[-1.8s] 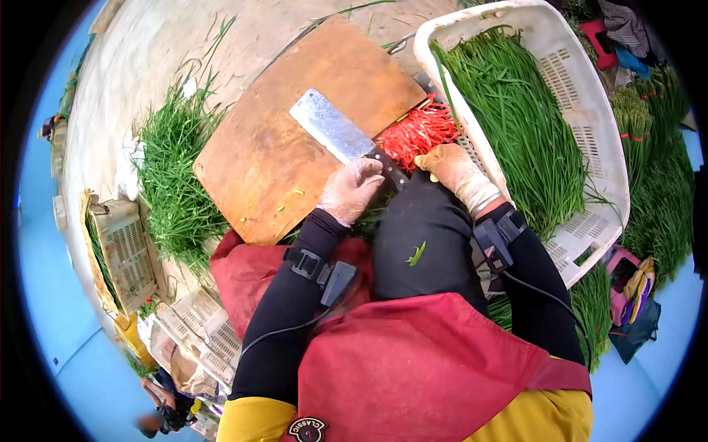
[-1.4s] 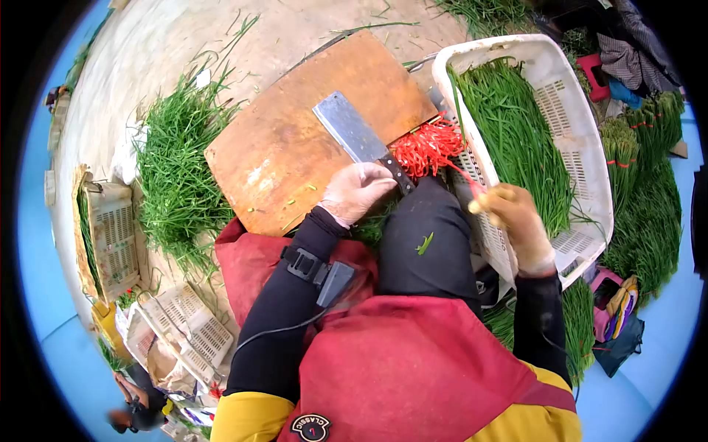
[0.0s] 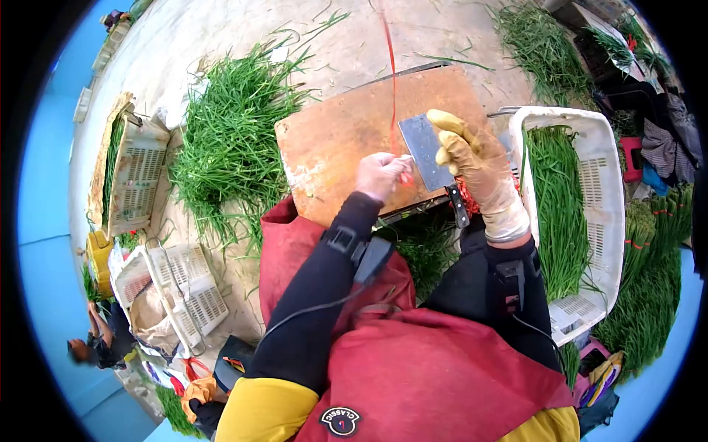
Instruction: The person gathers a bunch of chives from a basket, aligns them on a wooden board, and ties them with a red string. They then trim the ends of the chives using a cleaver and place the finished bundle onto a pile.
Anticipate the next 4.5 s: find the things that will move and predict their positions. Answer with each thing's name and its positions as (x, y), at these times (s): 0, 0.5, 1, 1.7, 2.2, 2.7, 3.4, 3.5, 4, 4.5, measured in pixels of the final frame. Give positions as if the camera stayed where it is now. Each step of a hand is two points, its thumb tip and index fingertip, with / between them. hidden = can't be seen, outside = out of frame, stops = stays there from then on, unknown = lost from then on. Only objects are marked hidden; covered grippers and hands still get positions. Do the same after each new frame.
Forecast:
red plastic string: (394, 110) (388, 128) (394, 145) stops
left hand: (411, 156)/(409, 169) (389, 153)/(386, 169) (389, 183)/(386, 170) (342, 185)/(327, 155) (349, 189)/(333, 159) (349, 192)/(333, 164) (349, 193)/(337, 165) (350, 192)/(339, 167) stops
right hand: (440, 138)/(432, 119) (513, 135)/(502, 120) (560, 292)/(563, 288) (529, 286)/(541, 275) (565, 288)/(569, 288) (547, 285)/(576, 275) (555, 285)/(577, 272) (552, 283)/(575, 272) (569, 281)/(578, 274) (567, 282)/(577, 274)

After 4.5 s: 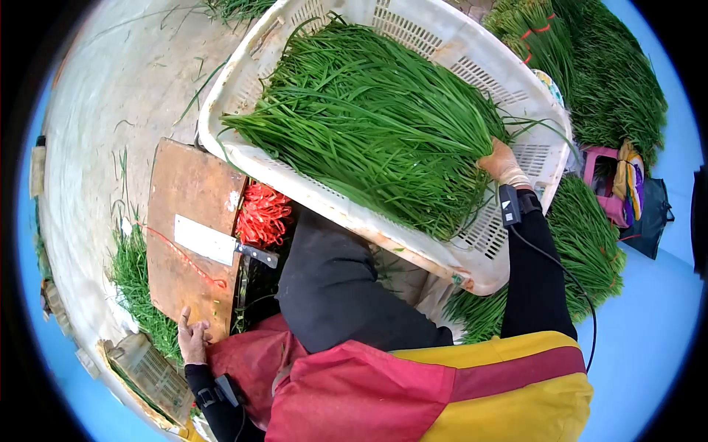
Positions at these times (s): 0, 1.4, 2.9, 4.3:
bunch of green chives: (426, 124) (429, 116) (548, 59) (396, 218)
left hand: (200, 319)/(187, 306) (201, 320)/(186, 307) (199, 321)/(187, 300) (473, 303)/(469, 243)
right hand: (481, 158)/(488, 134) (466, 161)/(479, 138) (536, 167)/(550, 144) (480, 248)/(495, 224)

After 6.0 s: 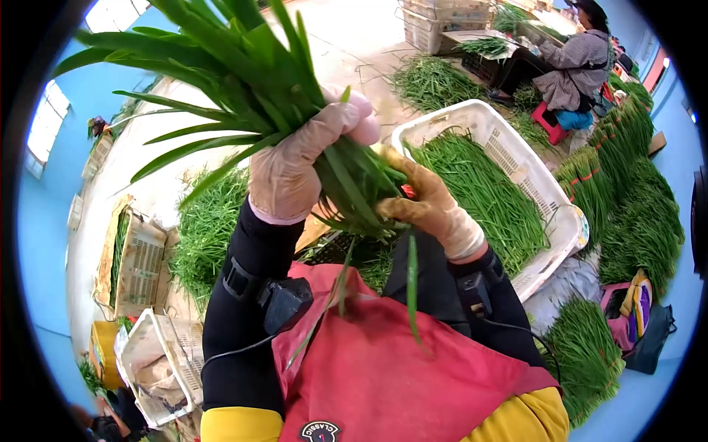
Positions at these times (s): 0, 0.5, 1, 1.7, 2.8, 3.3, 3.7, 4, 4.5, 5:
bunch of green chives: (282, 105) (208, 171) (190, 216) (178, 233) (180, 217) (173, 205) (181, 208) (168, 209) (136, 213) (147, 211)
left hand: (347, 111)/(353, 103) (239, 160)/(249, 155) (178, 197)/(191, 214) (111, 206)/(125, 220) (123, 173)/(134, 180) (119, 164)/(125, 173) (132, 162)/(137, 173) (132, 167)/(135, 172) (105, 174)/(111, 179) (103, 173)/(111, 178)
right hand: (377, 211)/(375, 144) (351, 215)/(341, 204) (369, 226)/(364, 210) (351, 245)/(344, 225) (313, 266)/(305, 251) (358, 263)/(356, 255) (311, 239)/(308, 232) (356, 210)/(348, 204) (402, 224)/(396, 223) (297, 231)/(293, 217)

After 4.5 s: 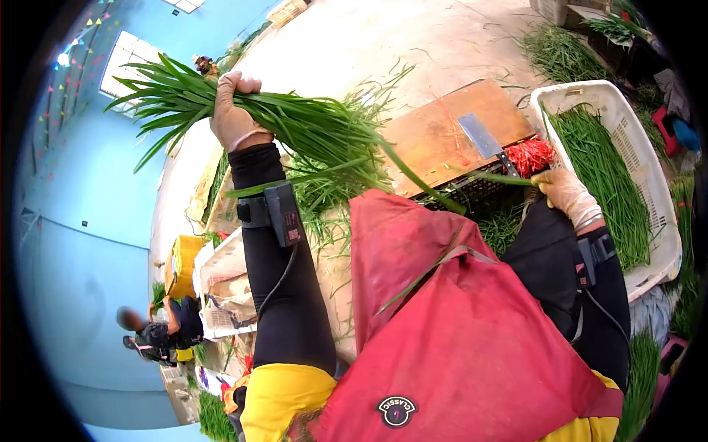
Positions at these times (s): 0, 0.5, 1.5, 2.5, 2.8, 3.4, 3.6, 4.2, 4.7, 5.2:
bunch of green chives: (260, 114) (277, 109) (367, 75) (382, 75) (410, 77) (366, 66) (374, 72) (409, 60) (427, 218) (427, 232)
left hand: (226, 73)/(233, 78) (226, 66)/(235, 72) (308, 30)/(317, 38) (310, 31)/(319, 43) (351, 29)/(358, 38) (286, 24)/(296, 26) (298, 34)/(308, 34) (342, 23)/(365, 50) (376, 302)/(403, 284) (414, 215)/(416, 197)
right hand: (542, 184)/(535, 182) (447, 160)/(441, 147) (471, 156)/(460, 152) (501, 145)/(490, 141) (476, 145)/(466, 145) (486, 169)/(477, 163) (476, 143)/(464, 129) (505, 149)/(454, 155) (494, 157)/(450, 154) (486, 155)/(441, 160)

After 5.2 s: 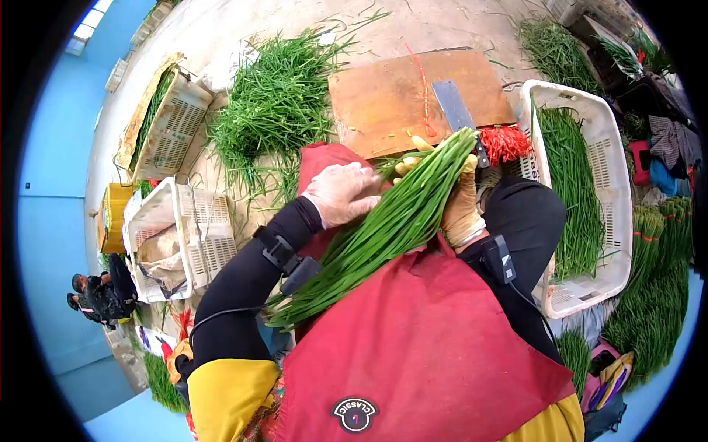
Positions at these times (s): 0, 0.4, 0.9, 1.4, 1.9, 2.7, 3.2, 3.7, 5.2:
bunch of green chives: (387, 230) (387, 237) (386, 238) (367, 231) (368, 222) (392, 233) (402, 236) (401, 225) (392, 219)
left hand: (370, 199)/(375, 174) (354, 210)/(366, 190) (340, 224)/(332, 182) (307, 213)/(305, 201) (347, 211)/(350, 197) (378, 205)/(409, 210) (418, 243)/(431, 219) (410, 239)/(421, 213) (377, 217)/(394, 213)
right hand: (483, 156)/(418, 140) (479, 166)/(425, 161) (473, 163)/(426, 163) (414, 145)/(375, 157) (412, 139)/(364, 150) (460, 151)/(424, 139) (430, 183)/(429, 168) (502, 186)/(497, 172) (446, 203)/(445, 190)

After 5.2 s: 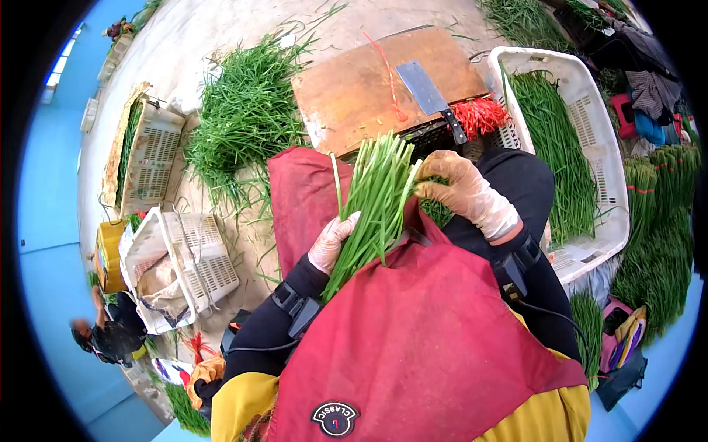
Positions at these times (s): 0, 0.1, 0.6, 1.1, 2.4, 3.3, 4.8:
bunch of green chives: (371, 212) (369, 213) (359, 212) (358, 214) (344, 209) (355, 211) (385, 206)
left hand: (355, 213)/(372, 206) (355, 213)/(373, 205) (336, 211)/(364, 205) (340, 213)/(364, 203) (328, 214)/(352, 201) (366, 245)/(369, 196) (391, 242)/(392, 198)
right hand: (423, 187)/(420, 174) (419, 182)/(419, 177) (519, 135)/(518, 133) (392, 184)/(388, 182) (448, 184)/(442, 155) (455, 145)/(456, 139) (471, 146)/(468, 141)

